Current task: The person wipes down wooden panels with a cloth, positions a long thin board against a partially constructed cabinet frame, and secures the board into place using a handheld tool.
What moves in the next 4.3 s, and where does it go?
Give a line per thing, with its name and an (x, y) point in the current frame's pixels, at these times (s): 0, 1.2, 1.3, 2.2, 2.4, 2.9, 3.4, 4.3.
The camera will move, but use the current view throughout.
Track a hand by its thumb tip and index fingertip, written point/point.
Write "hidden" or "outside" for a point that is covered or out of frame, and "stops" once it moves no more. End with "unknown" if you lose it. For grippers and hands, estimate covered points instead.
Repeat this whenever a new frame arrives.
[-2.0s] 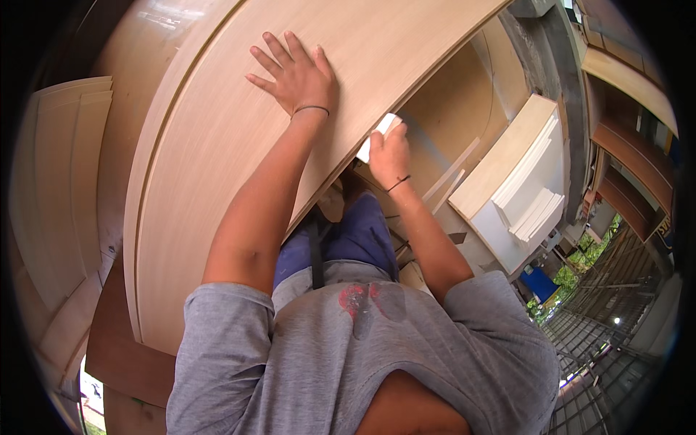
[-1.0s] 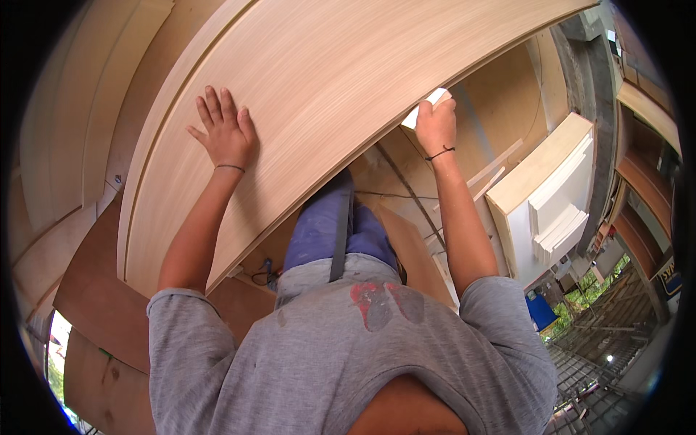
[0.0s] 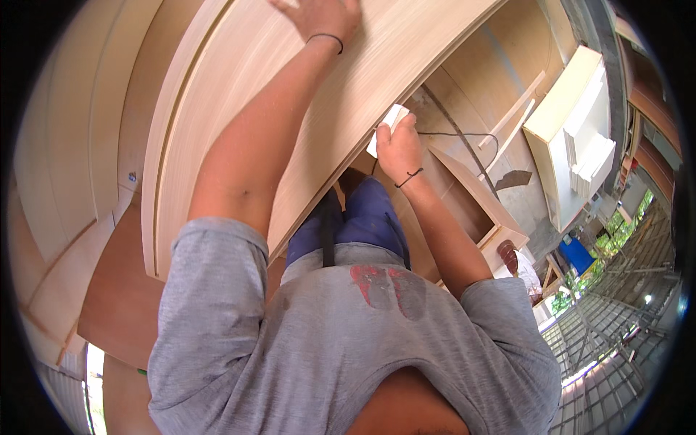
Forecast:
small white block: (387, 128) (304, 219) (294, 232) (264, 274) (256, 288) (255, 293) (254, 297) (302, 295)
left hand: outside (223, 204)/(207, 184) (222, 204)/(207, 186) (221, 255)/(212, 241) (221, 257)/(210, 240) (222, 256)/(211, 239) (223, 256)/(213, 239) (213, 240)/(199, 223)
right hand: (383, 124)/(400, 123) (299, 218)/(315, 211) (289, 230)/(305, 224) (261, 274)/(272, 268) (253, 287)/(263, 280) (251, 290)/(254, 287) (249, 289)/(250, 293) (304, 298)/(308, 291)

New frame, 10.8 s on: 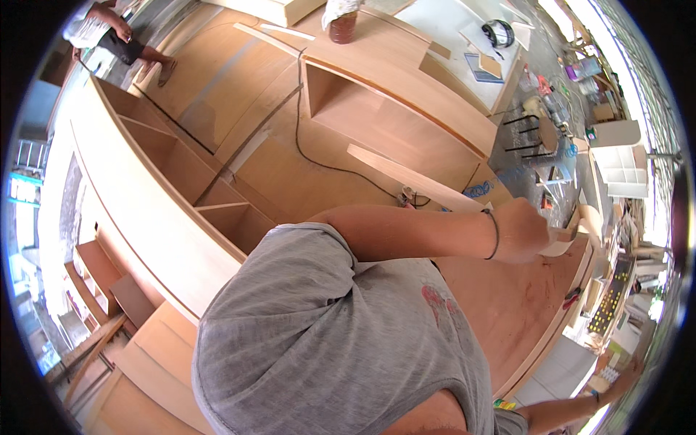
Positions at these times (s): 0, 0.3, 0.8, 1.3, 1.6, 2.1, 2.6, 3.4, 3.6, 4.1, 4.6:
long thin wood veneer strip: (468, 204) (434, 194) (445, 143) (411, 119) (397, 121) (364, 108) (344, 126) (384, 110) (387, 109) stops
left hand: (532, 247)/(535, 237) (484, 237)/(487, 226) (341, 121)/(350, 100) (306, 87)/(268, 81) (276, 92)/(266, 92) (261, 81)/(261, 81) (202, 84)/(205, 85) (310, 79)/(308, 83) (316, 77)/(314, 81) stops
right hand: (635, 356)/(644, 353) (499, 239)/(500, 224) (503, 167)/(507, 170) (472, 148)/(475, 154) (464, 150)/(467, 155) (445, 144)/(452, 151) (392, 118)/(396, 127) (485, 170)/(488, 174) (491, 164)/(494, 171) stops

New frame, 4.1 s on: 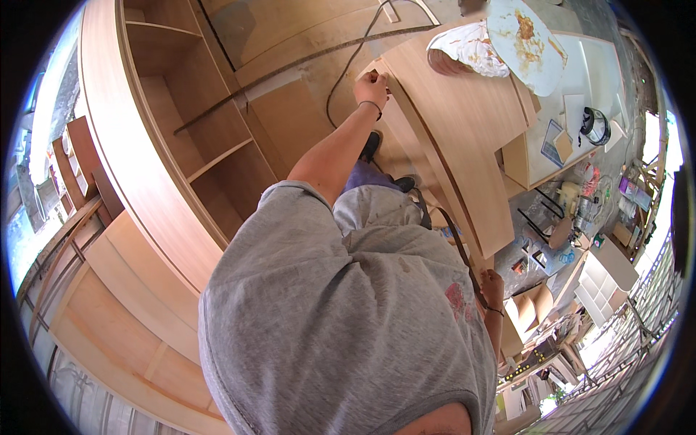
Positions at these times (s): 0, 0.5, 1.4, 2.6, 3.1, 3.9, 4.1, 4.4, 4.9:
long thin wood veneer strip: (435, 169) (436, 167) (437, 161) (455, 192) (458, 209) (450, 213) stops
left hand: (384, 74)/(382, 81) (382, 70)/(382, 76) (379, 71)/(372, 60) (417, 117)/(408, 119) (435, 155)/(426, 156) (415, 140)/(410, 139) (414, 140)/(410, 138) (417, 145)/(413, 144) (417, 150)/(416, 149)
right hand: (482, 270)/(480, 276) (483, 269)/(482, 276) (485, 268)/(483, 276) (484, 254)/(483, 260) (475, 242)/(475, 247) (471, 251)/(467, 252) stops

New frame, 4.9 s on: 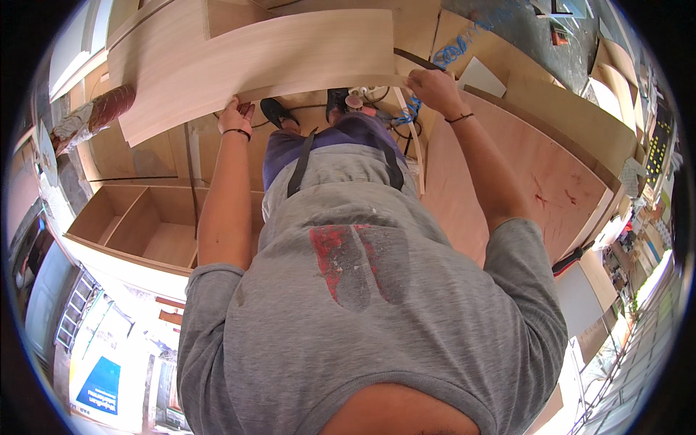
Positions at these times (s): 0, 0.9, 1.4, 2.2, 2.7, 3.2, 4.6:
long thin wood veneer strip: (332, 82) (323, 81) (312, 84) (311, 82) (321, 67) (322, 75) hidden
brown glue bottle with white stained top: (95, 115) (95, 115) (95, 115) (95, 115) (95, 115) (95, 115) (369, 137)
left hand: (234, 98)/(237, 96) (251, 91)/(246, 91) (288, 108)/(288, 87) (294, 92)/(298, 81) (296, 81)/(301, 72) (271, 114)/(271, 90) (356, 147)/(383, 82)
right hand: (409, 82)/(413, 82) (381, 75)/(402, 39) (336, 101)/(323, 81) (324, 90)/(312, 82) (330, 83)/(318, 73) (382, 99)/(373, 74) (322, 135)/(411, 123)

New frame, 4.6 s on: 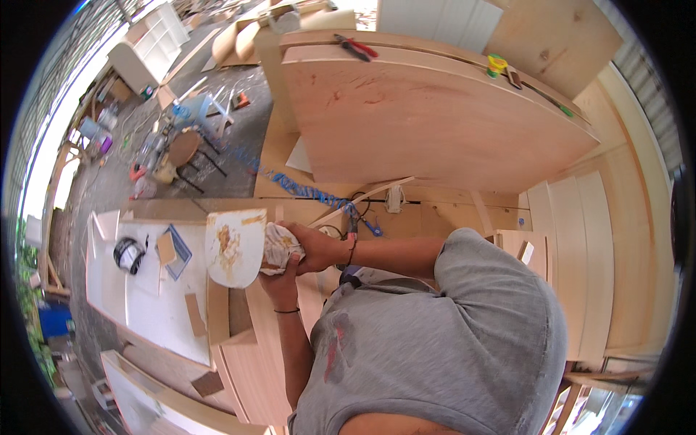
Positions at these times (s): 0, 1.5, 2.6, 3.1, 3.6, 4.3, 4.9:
small white block: (526, 252) (526, 252) (526, 252) (528, 259) (507, 231) (339, 222) (302, 221)
long thin wood veneer strip: hidden (286, 265) (276, 275) (285, 309) (292, 312) (279, 299) (279, 299)
brown glue bottle with white stained top: (277, 249) (414, 14) (402, 16) stops
left hand: (296, 254)/(262, 244) (330, 332)/(323, 338) (281, 327)/(274, 312) (320, 355)/(304, 357) (324, 366)/(311, 375) (284, 368)/(283, 394) (303, 376)/(292, 403)
right hand: (291, 273)/(278, 226) (410, 15)/(429, 6) (516, 278)/(516, 279) (518, 265)/(529, 262) (506, 228)/(501, 231) (336, 233)/(344, 227) (292, 228)/(302, 211)

